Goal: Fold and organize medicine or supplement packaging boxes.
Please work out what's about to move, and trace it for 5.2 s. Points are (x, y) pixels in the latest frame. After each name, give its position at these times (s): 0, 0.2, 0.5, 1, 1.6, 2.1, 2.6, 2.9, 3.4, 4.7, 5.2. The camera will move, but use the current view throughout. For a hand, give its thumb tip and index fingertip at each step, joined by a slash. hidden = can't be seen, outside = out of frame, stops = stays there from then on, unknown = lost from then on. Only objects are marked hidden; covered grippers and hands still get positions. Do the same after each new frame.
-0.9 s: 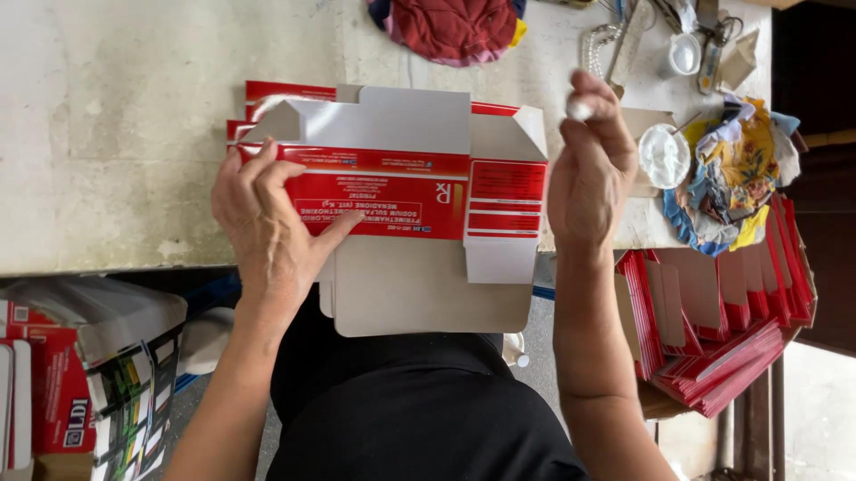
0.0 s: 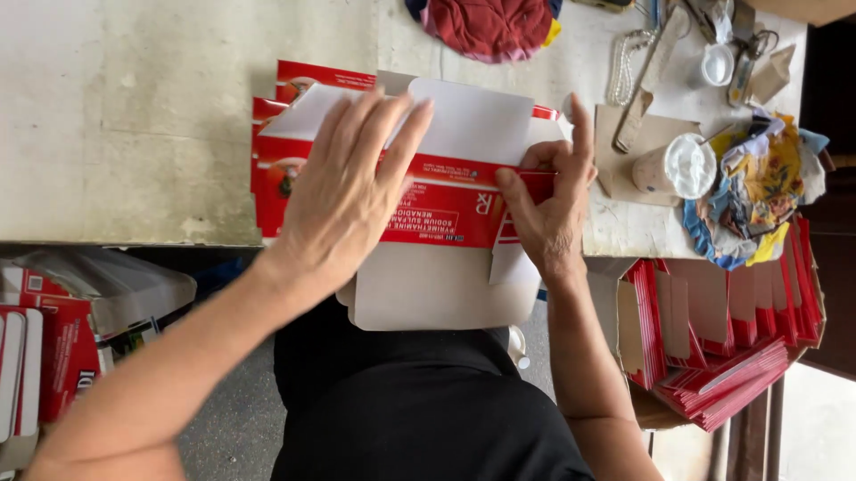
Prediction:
red and white medicine carton: (408, 207) (428, 222) (435, 244) (458, 248) (396, 212) (391, 198) (387, 199) hidden hidden hidden hidden
red and white medicine carton: hidden hidden hidden hidden hidden hidden hidden (398, 158) (371, 194) (411, 197) (411, 194)
left hand: (413, 173)/(424, 105) (431, 95)/(473, 35) (467, 172)/(440, 163) (496, 229)/(478, 217) (387, 167)/(371, 147) (433, 162)/(399, 97) (428, 162)/(398, 98) (362, 138)/(359, 90) (196, 96)/(260, 74) (367, 205)/(291, 113) (372, 214)/(295, 121)
right hand: (504, 171)/(577, 105) (565, 155)/(649, 103) (491, 227)/(539, 113) (478, 146)/(449, 35) (520, 139)/(567, 81) unknown

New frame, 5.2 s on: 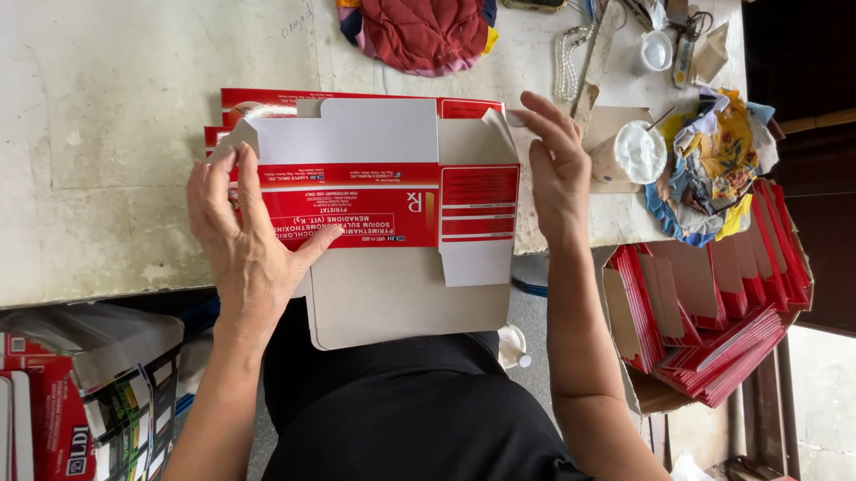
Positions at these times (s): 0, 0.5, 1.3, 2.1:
red and white medicine carton: (377, 214) (379, 214) (362, 215) (392, 256)
left hand: (341, 237)/(247, 158) (343, 234)/(251, 156) (346, 234)/(262, 192) (415, 218)/(384, 186)
right hand: (535, 143)/(522, 109) (539, 144)/(534, 134) (419, 145)/(377, 114) (446, 221)/(462, 112)

